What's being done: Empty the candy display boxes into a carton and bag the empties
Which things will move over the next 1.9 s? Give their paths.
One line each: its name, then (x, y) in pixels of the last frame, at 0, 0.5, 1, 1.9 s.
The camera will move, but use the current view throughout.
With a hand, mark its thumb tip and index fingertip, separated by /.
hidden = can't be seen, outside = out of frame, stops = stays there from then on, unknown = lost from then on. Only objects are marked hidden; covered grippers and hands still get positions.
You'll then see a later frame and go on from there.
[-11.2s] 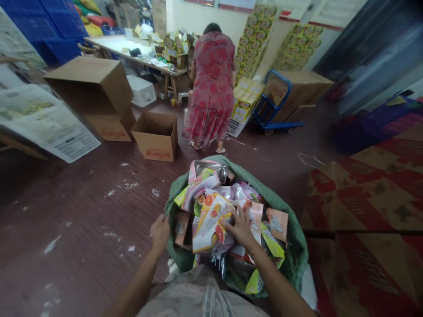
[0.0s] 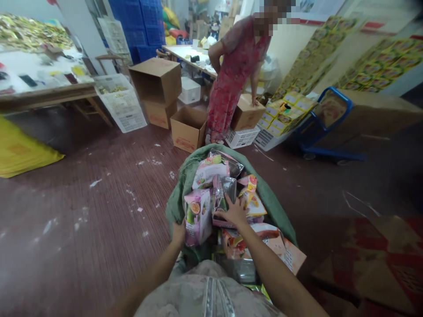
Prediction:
right hand: (214, 211)/(226, 193) (217, 204)/(228, 189) (216, 205)/(228, 189) (230, 217)/(233, 199)

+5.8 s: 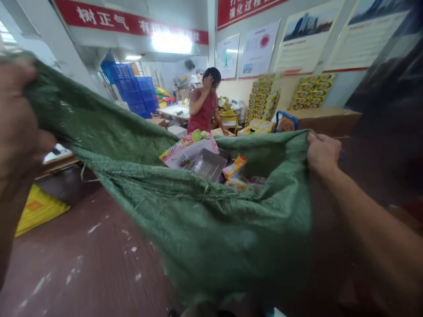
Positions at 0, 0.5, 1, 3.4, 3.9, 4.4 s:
green woven sack: (198, 211) (195, 249) (190, 238) (207, 223) (204, 219) (223, 234)
pink and yellow grapefruit candy box: (235, 168) hidden hidden (190, 214) (176, 189) (191, 203)
right hand: (304, 133)/(296, 145) (261, 194)/(264, 187) (202, 188)/(205, 182) (182, 233)/(177, 232) (189, 191)/(188, 194) (247, 187)/(241, 189)

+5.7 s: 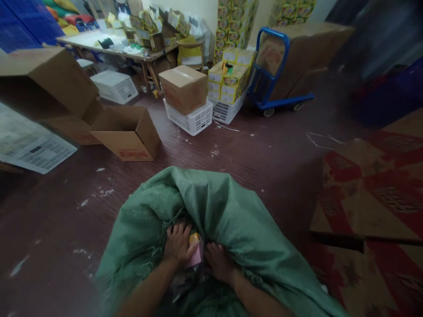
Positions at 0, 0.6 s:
left hand: (194, 239)/(190, 226) (194, 230)/(193, 222)
right hand: (200, 270)/(200, 253) (204, 262)/(203, 253)

